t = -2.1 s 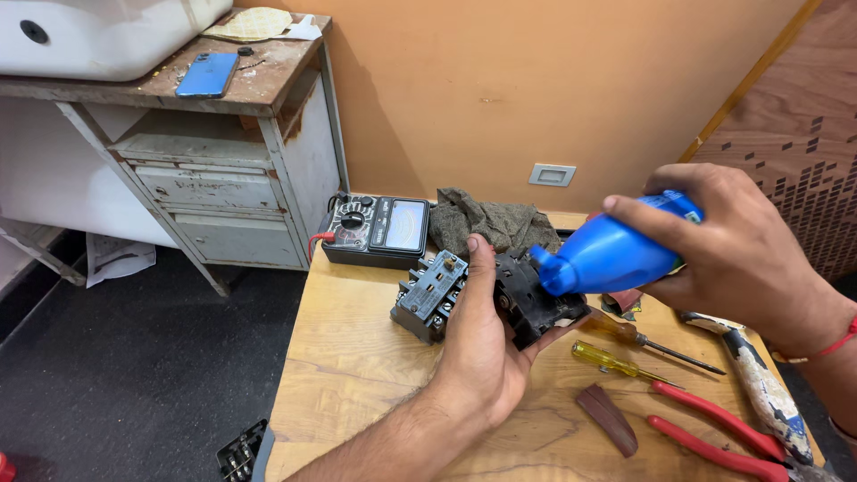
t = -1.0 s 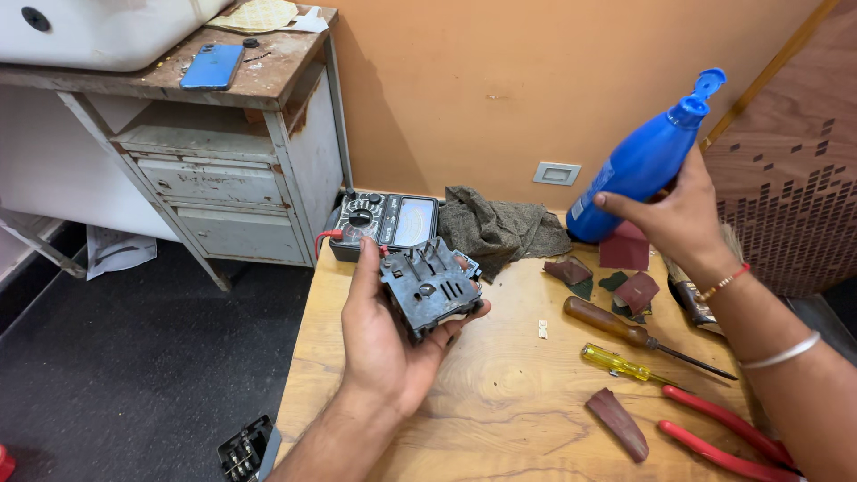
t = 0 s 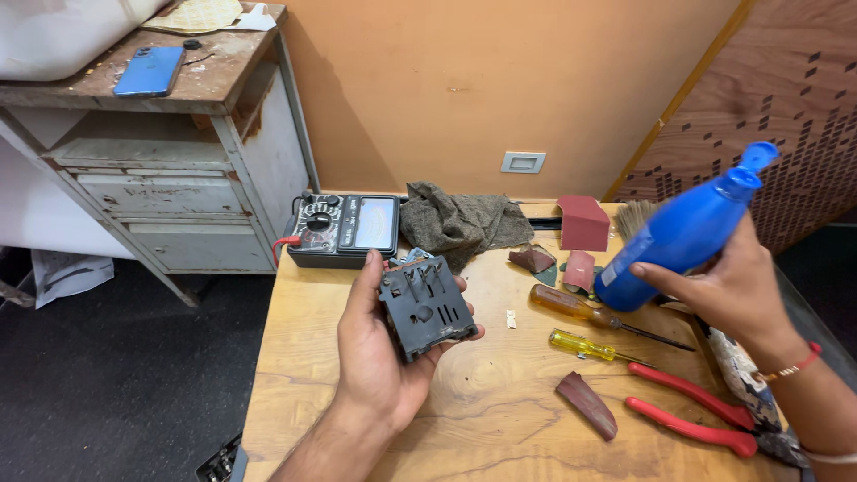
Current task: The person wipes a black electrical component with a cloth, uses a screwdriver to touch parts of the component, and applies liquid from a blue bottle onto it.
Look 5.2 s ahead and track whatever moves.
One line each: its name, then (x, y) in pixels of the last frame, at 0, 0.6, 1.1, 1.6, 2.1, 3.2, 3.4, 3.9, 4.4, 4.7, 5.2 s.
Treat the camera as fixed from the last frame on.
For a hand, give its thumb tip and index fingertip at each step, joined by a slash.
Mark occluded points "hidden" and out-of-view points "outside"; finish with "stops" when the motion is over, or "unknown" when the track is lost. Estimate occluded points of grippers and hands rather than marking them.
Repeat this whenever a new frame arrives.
black electrical component: (426, 308) (422, 303) (413, 301) (414, 296) (405, 290) (393, 286) (390, 297) (382, 293) (384, 313) (392, 314) (384, 282)
blue plastic bottle: (680, 234) (681, 246) (651, 272) stops
grey-brown cloth: (459, 222) (459, 222) (459, 222) (457, 215) (630, 209) (531, 340) (537, 343) (538, 343) (538, 356) (541, 356) (522, 351)
left hand: (364, 258)/(436, 265) (360, 256)/(434, 262) (348, 254)/(422, 259) (349, 252)/(421, 256) (339, 253)/(401, 249) (345, 275)/(389, 261) (346, 280)/(388, 265) (336, 281)/(383, 263) stops
right hand: (643, 268)/(692, 206) (662, 269)/(716, 223) (620, 296)/(649, 283) (499, 181)/(504, 180) (609, 147)/(619, 146) (417, 442)/(396, 335) (414, 426)/(404, 316) (415, 444)/(405, 322) (398, 451)/(410, 315) (403, 428)/(427, 299) (396, 450)/(399, 317)

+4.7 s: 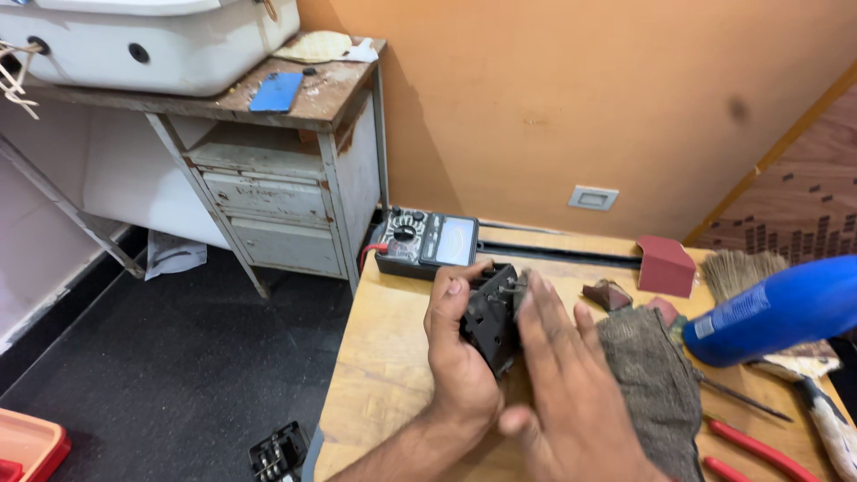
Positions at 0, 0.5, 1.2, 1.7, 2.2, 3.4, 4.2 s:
black electrical component: (491, 319) (483, 288) (493, 297) (495, 321) (513, 336) (510, 305) (512, 336)
grey-brown cloth: (645, 375) (626, 368) (612, 371) (629, 370) (591, 383) (606, 370) (576, 376)
left hand: (447, 281)/(487, 271) (444, 279)/(484, 271) (444, 276)/(488, 274) (446, 277)/(486, 280) (472, 277)/(523, 292) (458, 292)/(493, 302) (462, 287)/(508, 291)
right hand: (499, 424)/(523, 309) (495, 442)/(497, 322) (506, 462)/(489, 354) (533, 399)/(536, 329) (608, 352)/(608, 342) (445, 436)/(491, 318) (595, 367)/(594, 362)

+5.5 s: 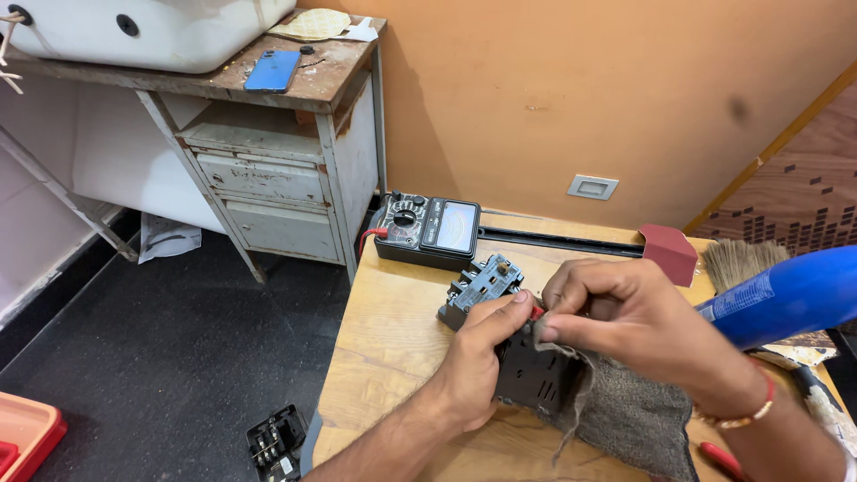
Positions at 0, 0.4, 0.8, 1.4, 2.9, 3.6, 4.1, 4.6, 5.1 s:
black electrical component: (533, 371) (539, 369) (536, 364) (544, 371) (541, 365) (529, 359) (526, 346) (528, 318) (531, 334)
grey-brown cloth: (627, 408) (626, 412) (622, 411) (625, 411) (622, 386) (622, 400) (624, 356) (648, 359) (594, 392)
left hand: (516, 291)/(538, 324) (525, 295)/(549, 329) (517, 280)/(541, 318) (501, 276)/(536, 343) (495, 274)/(549, 334) (503, 266)/(531, 318) (508, 270)/(528, 305) (490, 283)/(516, 302) (503, 287)/(523, 313)
right hand: (550, 332)/(559, 331) (570, 343)/(560, 330) (552, 327)/(551, 324) (535, 327)/(555, 325) (625, 323)/(634, 304) (569, 332)/(568, 327) (624, 298)/(608, 297) (521, 332)/(549, 295) (532, 343)/(558, 303)

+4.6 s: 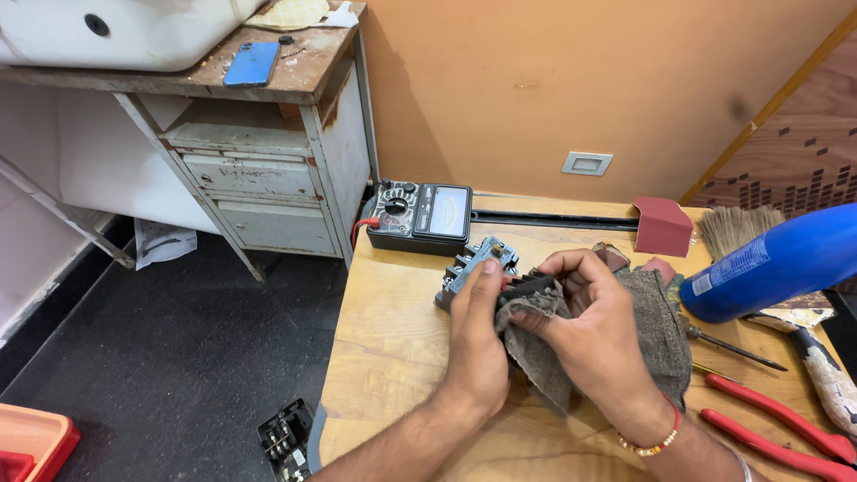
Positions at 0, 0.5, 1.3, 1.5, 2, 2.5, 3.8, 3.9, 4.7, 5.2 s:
black electrical component: (522, 301) (526, 317) (522, 324) (517, 322) (511, 317) (506, 320) (511, 312) (510, 310) (523, 329) (552, 364)
grey-brown cloth: (645, 335) (592, 371) (588, 370) (582, 370) (584, 379) (560, 362) (578, 372) (580, 368) (598, 379) (638, 362)
left hand: (481, 268)/(509, 286) (495, 272)/(517, 297) (484, 265)/(503, 288) (484, 267)/(505, 289) (476, 260)/(496, 282) (477, 262)/(502, 281) (473, 255)/(497, 274) (471, 254)/(496, 276) (483, 259)/(528, 289) (542, 303)/(539, 324)
right hand: (516, 316)/(543, 277) (528, 326)/(552, 285) (564, 304)/(559, 278) (547, 323)/(553, 279) (528, 342)/(542, 278) (520, 316)/(543, 275) (540, 333)/(540, 279) (551, 326)/(547, 285) (595, 336)/(589, 321) (591, 311)/(562, 333)

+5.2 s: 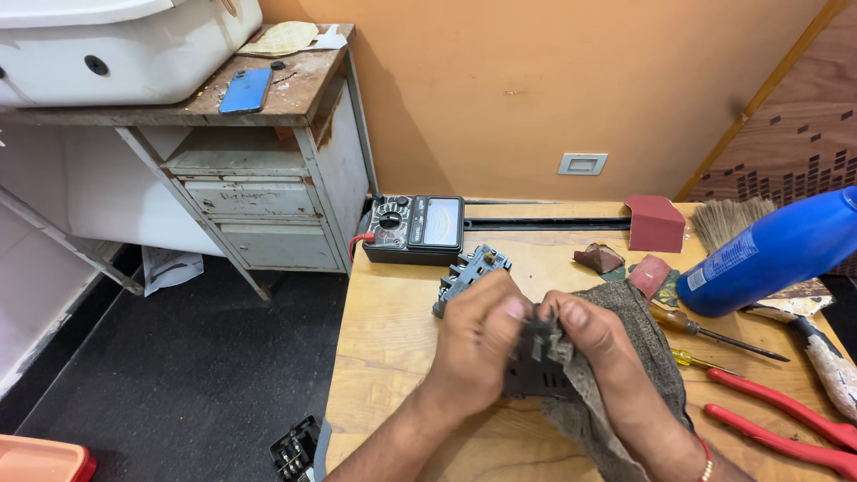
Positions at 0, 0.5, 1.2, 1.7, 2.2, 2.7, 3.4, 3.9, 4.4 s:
black electrical component: (536, 361) (565, 367) (545, 317) (531, 296) (524, 310) (519, 311) (514, 318) (518, 310) (527, 317)
grey-brown cloth: (623, 355) (612, 403) (649, 345) (602, 341) (611, 373) (598, 402) (619, 371) (599, 106) (541, 247)
left hand: (521, 303)/(523, 323) (579, 430)/(549, 334) (459, 286)/(523, 276) (501, 288)/(495, 260) (500, 280)/(514, 254) (517, 293)/(510, 260) (513, 291)/(505, 257) (511, 285)/(505, 248) (520, 293)/(515, 253)
right hand: (573, 308)/(550, 331) (614, 297)/(589, 335) (729, 247)/(673, 268) (530, 325)/(578, 310) (609, 307)/(623, 316) (540, 328)/(544, 300) (580, 260)/(575, 250) (652, 36)/(662, 27) (581, 324)/(561, 311)

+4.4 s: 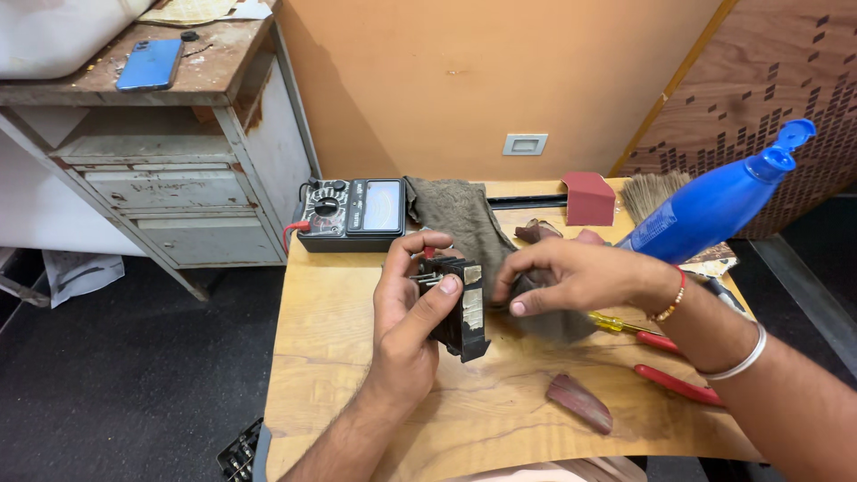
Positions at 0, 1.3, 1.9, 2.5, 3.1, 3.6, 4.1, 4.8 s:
black electrical component: (458, 308) (534, 286) (532, 287) (539, 287) stops
grey-brown cloth: (475, 234) (511, 236) stops
small yellow screwdriver: (616, 324) (615, 303) (597, 310) (631, 312) (647, 300) (675, 300) (657, 314) (674, 300)
left hand: (450, 283)/(446, 242) (519, 252)/(513, 246) (515, 254)/(509, 250) (524, 254)/(522, 255) (527, 254)/(521, 257) (524, 257)/(523, 260) (535, 255)/(524, 257) (539, 257)/(524, 257)
right hand: (517, 310)/(498, 297) (610, 331)/(614, 295) (588, 378)/(582, 321) (601, 352)/(578, 312) (595, 342)/(578, 299) (622, 332)/(598, 298) (606, 351)/(584, 310) (605, 329)/(586, 295)

